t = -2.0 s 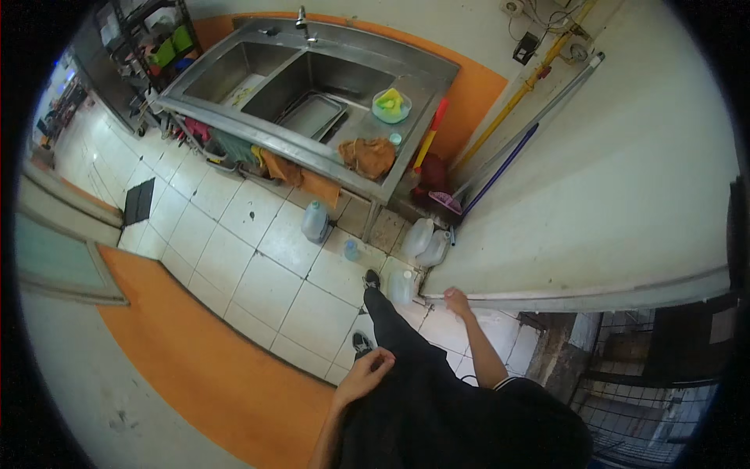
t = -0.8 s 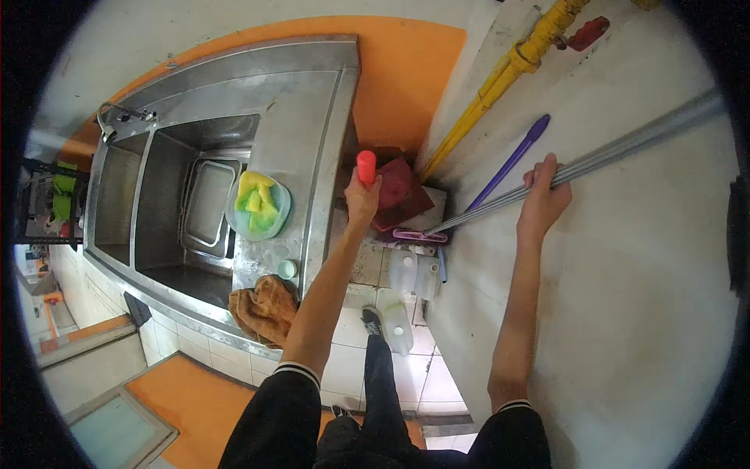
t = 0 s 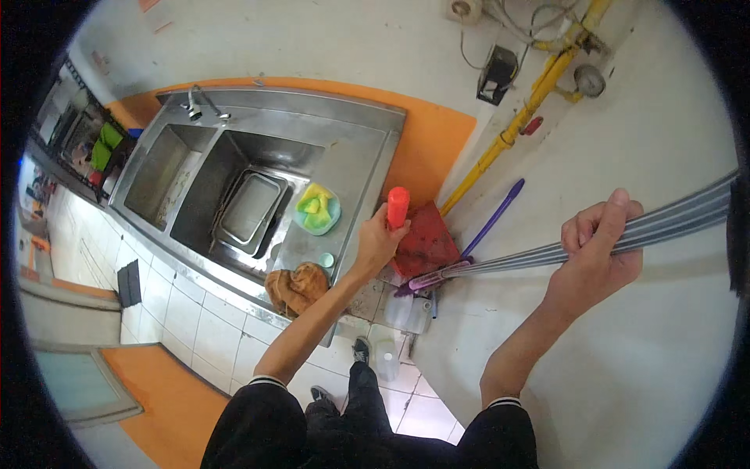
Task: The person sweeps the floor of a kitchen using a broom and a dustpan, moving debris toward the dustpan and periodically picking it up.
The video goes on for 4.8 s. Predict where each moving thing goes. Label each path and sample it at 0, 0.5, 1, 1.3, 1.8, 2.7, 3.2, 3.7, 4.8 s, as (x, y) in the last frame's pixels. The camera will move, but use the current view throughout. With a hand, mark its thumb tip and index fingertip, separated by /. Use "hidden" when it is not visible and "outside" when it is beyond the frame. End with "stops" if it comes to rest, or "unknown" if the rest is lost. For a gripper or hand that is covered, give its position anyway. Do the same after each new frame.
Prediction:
red dustpan with yellow handle: (424, 244) (293, 457) outside (157, 432) (114, 372) (83, 319) (68, 313) (74, 332) (71, 292)
pink broom with gray handle: (521, 259) outside outside (137, 441) (138, 322) (104, 271) (100, 257) (107, 267) (106, 263)
left hand: (404, 225)/(392, 214) (309, 402)/(294, 370) (189, 453)/(183, 441) (162, 419)/(162, 418) (133, 387)/(135, 391) (98, 341)/(100, 343) (84, 336)/(84, 339) (89, 351)/(88, 354) (79, 313)/(78, 314)

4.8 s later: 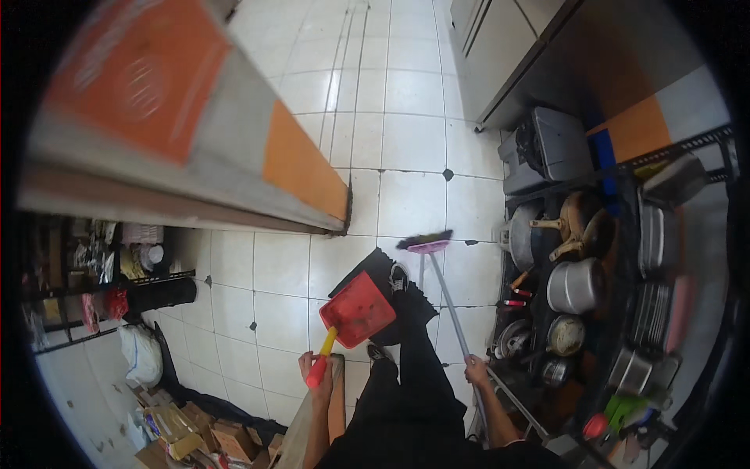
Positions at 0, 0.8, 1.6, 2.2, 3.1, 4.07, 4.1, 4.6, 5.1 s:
red dustpan with yellow handle: (355, 312) (356, 263) (383, 201) (364, 168) (351, 176) (348, 178) (351, 176) (346, 135) (343, 137)
pink broom with gray handle: (452, 311) (421, 215) (419, 153) (412, 107) (372, 97) (374, 67) (375, 64) (346, 30) (337, 23)
left hand: (328, 362)/(319, 356) (352, 271)/(346, 266) (365, 172)/(356, 169) (351, 128)/(345, 129) (341, 133)/(338, 135) (320, 147)/(316, 151) (319, 153)/(316, 157) (302, 93)/(288, 98) unknown
right hand: (464, 357)/(465, 357) (447, 259)/(448, 249) (443, 181)/(445, 178) (445, 120)/(445, 118) (399, 102)/(404, 104) (403, 66)/(405, 67) (398, 66)/(401, 68) (385, 40)/(382, 41) (366, 34)/(365, 36)

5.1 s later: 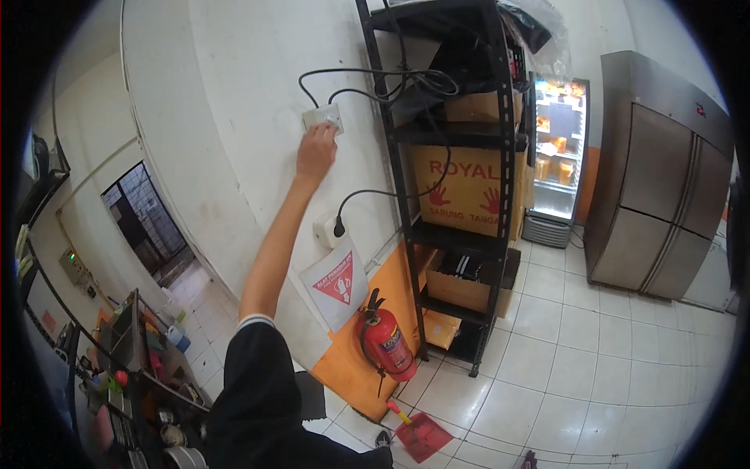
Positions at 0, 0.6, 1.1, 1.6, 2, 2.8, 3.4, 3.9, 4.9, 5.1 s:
pink broom with gray handle: (530, 461) (528, 463) (525, 462) (524, 463) (520, 464) outside outside (508, 454) (498, 414) (521, 408)
left hand: (334, 143)/(336, 130) (333, 123)/(328, 117) (333, 127)/(324, 119) (327, 135)/(318, 123) (336, 123)/(329, 120) (366, 339)/(362, 328) (359, 452)/(360, 448) (375, 460)/(375, 452) (401, 413)/(384, 415) (394, 410)/(386, 412)
right hand: outside outside outside outside outside outside outside outside (515, 440)/(516, 432) (537, 433)/(538, 427)

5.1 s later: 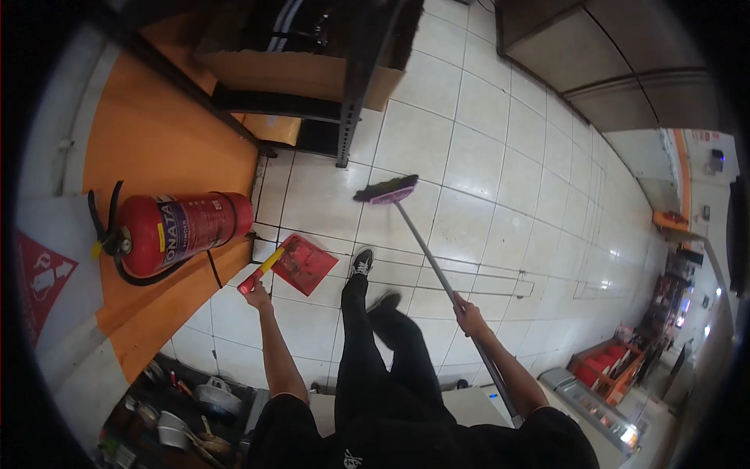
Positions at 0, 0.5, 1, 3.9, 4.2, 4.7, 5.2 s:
red dustpan with yellow handle: (302, 263) (310, 253) (348, 260) (650, 191) (649, 202) (657, 219) (667, 231)
pink broom with gray handle: (430, 258) (399, 255) (523, 292) (639, 259) (651, 264) (654, 265) (658, 276)
left hand: (259, 273)/(252, 277) (282, 292)/(275, 299) (327, 276)/(319, 279) (663, 190)/(662, 186) (662, 188)/(661, 185) (669, 206)/(669, 204) (675, 222)/(676, 221)
right hand: (456, 308)/(456, 294) (423, 296)/(418, 284) (519, 318)/(516, 318) (640, 257)/(639, 258) (649, 262)/(648, 262) (654, 260)/(654, 260) (658, 275)/(658, 275)

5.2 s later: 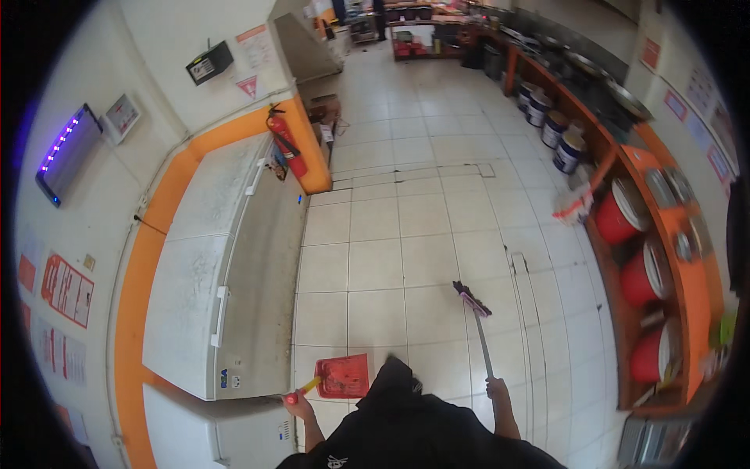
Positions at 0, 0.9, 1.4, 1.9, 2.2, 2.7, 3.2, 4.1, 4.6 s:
red dustpan with yellow handle: (341, 376) (359, 169) (350, 121) (342, 131) (344, 135) (344, 130) (342, 133) hidden hidden
pink broom with gray handle: (485, 349) (463, 212) (437, 134) (396, 120) (388, 123) (384, 134) (393, 172) (327, 271) (346, 312)
left hand: (297, 391)/(294, 396) (326, 173)/(323, 177) (325, 127)/(322, 129) (324, 144)/(321, 147) (322, 147)/(320, 150) (344, 141)/(343, 143) (370, 155)/(370, 158) (436, 212)/(429, 213) (524, 342)/(523, 341)
right hand: (487, 378)/(488, 383) (471, 233)/(473, 236) (447, 143)/(448, 148) (393, 122)/(395, 123) (384, 121)/(385, 122) (372, 136)/(373, 143) (378, 177)/(371, 181) (325, 272)/(326, 270) (355, 310)/(356, 307)

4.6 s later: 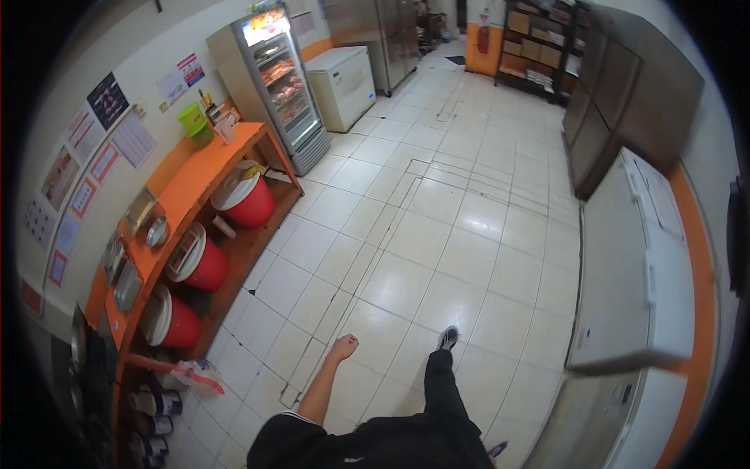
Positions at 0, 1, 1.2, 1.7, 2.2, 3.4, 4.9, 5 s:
pink broom with gray handle: (498, 449) (513, 183) (508, 162) (489, 96) (456, 49) (424, 44) (455, 48) (459, 47)
left hand: (356, 342)/(355, 343) (402, 196)/(403, 203) (406, 134)/(406, 137) (413, 139)/(411, 143) (413, 90)/(410, 92) (425, 57)/(421, 57) (457, 59)/(454, 58) (461, 58)/(459, 58)
right hand: (488, 449)/(485, 451) (520, 177)/(518, 180) (514, 160)/(511, 162) (493, 90)/(495, 93) (458, 47)/(459, 50) (434, 31)/(436, 32) (465, 31)/(464, 32) (466, 29)/(465, 29)

